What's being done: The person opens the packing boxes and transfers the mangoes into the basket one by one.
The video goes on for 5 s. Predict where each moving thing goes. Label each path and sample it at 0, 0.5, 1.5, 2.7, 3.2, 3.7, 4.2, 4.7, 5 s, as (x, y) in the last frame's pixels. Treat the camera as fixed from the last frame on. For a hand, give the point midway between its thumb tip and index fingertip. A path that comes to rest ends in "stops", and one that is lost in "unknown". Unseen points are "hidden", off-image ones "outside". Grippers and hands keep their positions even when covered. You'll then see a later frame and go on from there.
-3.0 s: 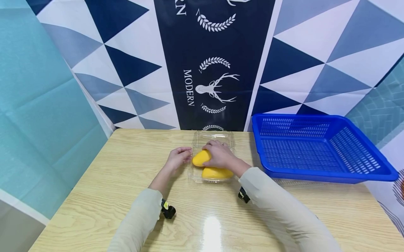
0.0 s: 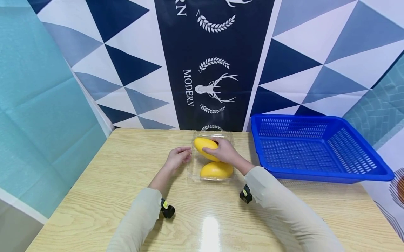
yellow mango: (207, 148) (209, 147) (214, 143) (220, 140) (224, 138) (227, 136) (232, 134) (237, 131) (240, 130)
right hand: (212, 144) (215, 142) (219, 138) (228, 134) (232, 132) (235, 131) (239, 129) (245, 126) (248, 123)

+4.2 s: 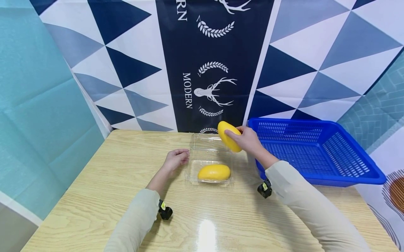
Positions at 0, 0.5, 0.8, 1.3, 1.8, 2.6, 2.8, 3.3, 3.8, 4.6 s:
yellow mango: (230, 137) (235, 134) (238, 133) (241, 132) (243, 130) (250, 130) (252, 130) (256, 130) (259, 130) (263, 131)
right hand: (237, 131) (242, 128) (245, 126) (248, 125) (252, 124) (260, 124) (261, 123) (265, 124) (268, 123) (272, 124)

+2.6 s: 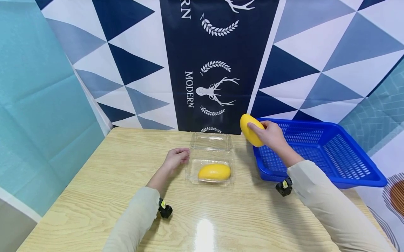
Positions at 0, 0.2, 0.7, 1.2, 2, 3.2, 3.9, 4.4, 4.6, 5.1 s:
yellow mango: (252, 130) (254, 130) (258, 130) (261, 130) (265, 131) (269, 136) (270, 141) stops
right hand: (261, 124) (263, 124) (267, 124) (270, 124) (274, 125) (277, 132) (278, 137) (277, 138) stops

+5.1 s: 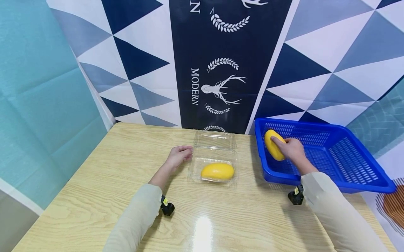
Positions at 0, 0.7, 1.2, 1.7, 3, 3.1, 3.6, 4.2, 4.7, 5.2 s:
yellow mango: (276, 145) (277, 146) (276, 147) (276, 150) (276, 156) (276, 156) (273, 155) stops
right hand: (283, 142) (284, 143) (283, 145) (282, 148) (281, 153) (282, 152) (284, 151) (284, 150) (288, 147) (291, 144)

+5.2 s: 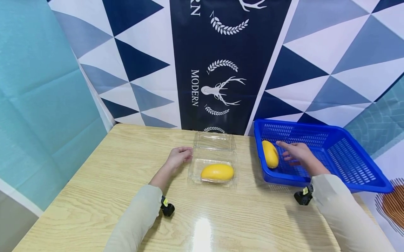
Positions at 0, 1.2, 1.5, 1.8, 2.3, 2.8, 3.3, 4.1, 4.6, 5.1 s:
right hand: (290, 145) (289, 135) (288, 134) (288, 132) (285, 129) (281, 127) (276, 127) (267, 127) (261, 127) (255, 129)

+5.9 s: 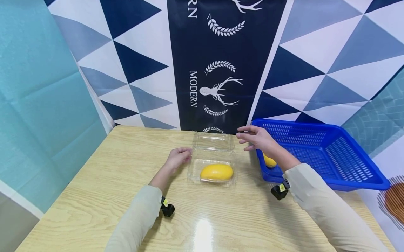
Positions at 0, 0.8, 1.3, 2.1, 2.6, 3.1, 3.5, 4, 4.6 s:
right hand: (244, 132) (238, 136) (235, 140) (230, 145) (226, 149) (224, 151) (223, 152) (220, 156) (219, 159)

